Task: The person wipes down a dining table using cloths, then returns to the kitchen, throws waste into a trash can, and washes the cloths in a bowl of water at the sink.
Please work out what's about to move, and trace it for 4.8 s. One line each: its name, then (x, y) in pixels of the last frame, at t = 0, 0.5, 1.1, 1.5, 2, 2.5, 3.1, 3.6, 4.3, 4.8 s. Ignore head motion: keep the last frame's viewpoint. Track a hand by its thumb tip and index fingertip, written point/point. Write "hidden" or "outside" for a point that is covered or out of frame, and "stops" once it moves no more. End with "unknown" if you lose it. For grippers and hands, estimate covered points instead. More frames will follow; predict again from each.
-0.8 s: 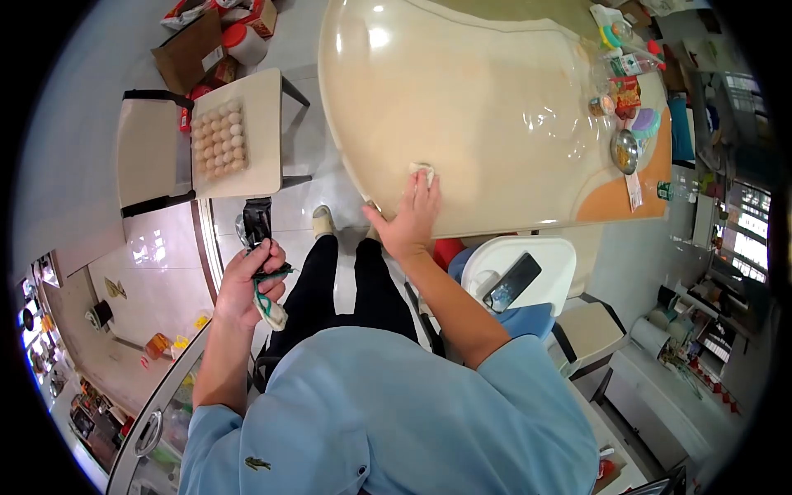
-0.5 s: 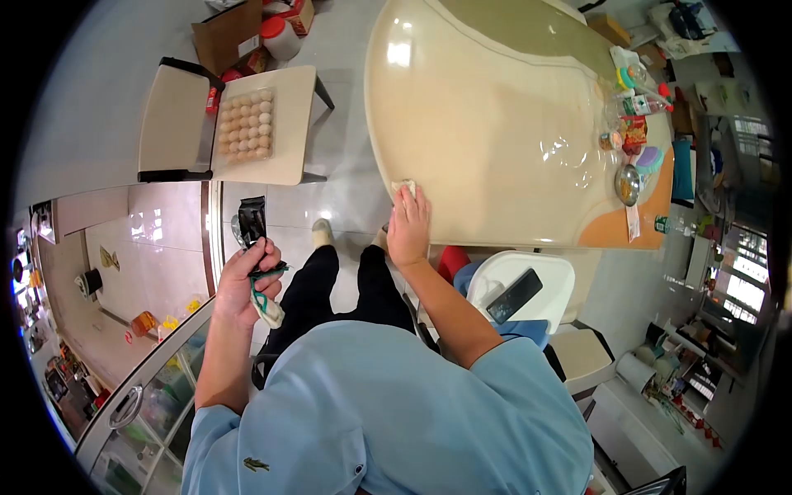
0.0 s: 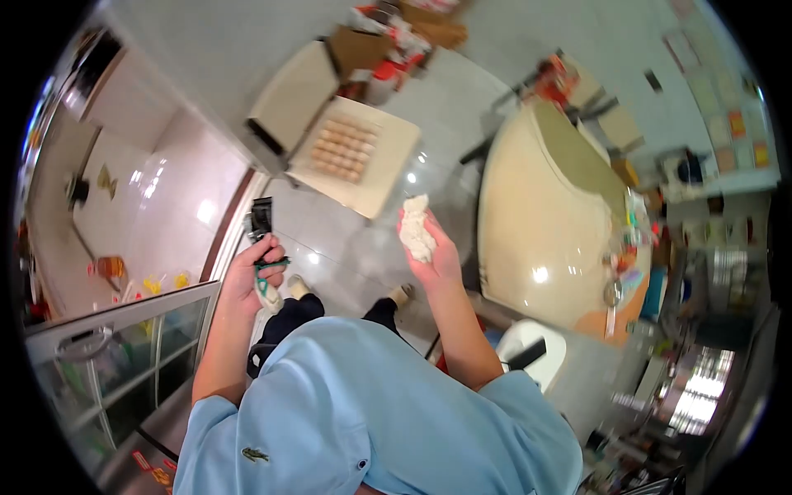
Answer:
black plastic wrapper: (261, 217) (103, 204) (56, 224) (38, 187) hidden (52, 184) hidden hidden hidden hidden
white cloth with green trim: (267, 291) (119, 242) (66, 217) (45, 184) (39, 159) hidden (45, 135) hidden (56, 124) (55, 127)
plain white cloth: (417, 228) (170, 166) (62, 171) (45, 182) (40, 156) hidden hidden hidden (63, 100) (66, 104)
left hand: (266, 234)/(271, 244) (109, 211)/(111, 215) (59, 220)/(60, 217) (39, 184)/(41, 182) (37, 164)/(38, 162) (53, 180)/(54, 180) (67, 185)/(69, 188) unknown
right hand: (426, 222)/(417, 206) (167, 151)/(170, 146) (57, 167)/(60, 177) (42, 181)/(45, 187) unknown

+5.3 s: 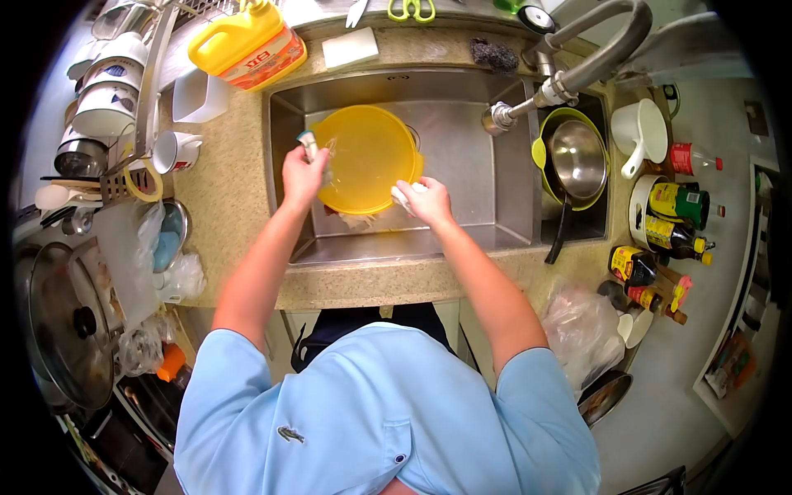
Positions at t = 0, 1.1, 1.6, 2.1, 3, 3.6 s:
white cloth with green trim: (311, 151) (447, 216) (433, 218) (417, 221) (427, 237) (421, 234)
plain white cloth: (407, 196) (457, 234) (443, 238) (433, 246) (436, 253) (427, 257)
crumpled white tissue: (358, 222) (344, 235) (277, 329) hidden hidden hidden
left hand: (326, 151)/(321, 155) (341, 232)/(332, 229) (274, 326)/(271, 323) (269, 320)/(274, 323) (269, 317)/(274, 315) (334, 257)/(342, 256)
right hand: (400, 187)/(416, 180) (455, 227)/(457, 215) (446, 222)/(440, 212) (429, 225)/(425, 215) (438, 241)/(436, 228) (434, 239)/(425, 230)

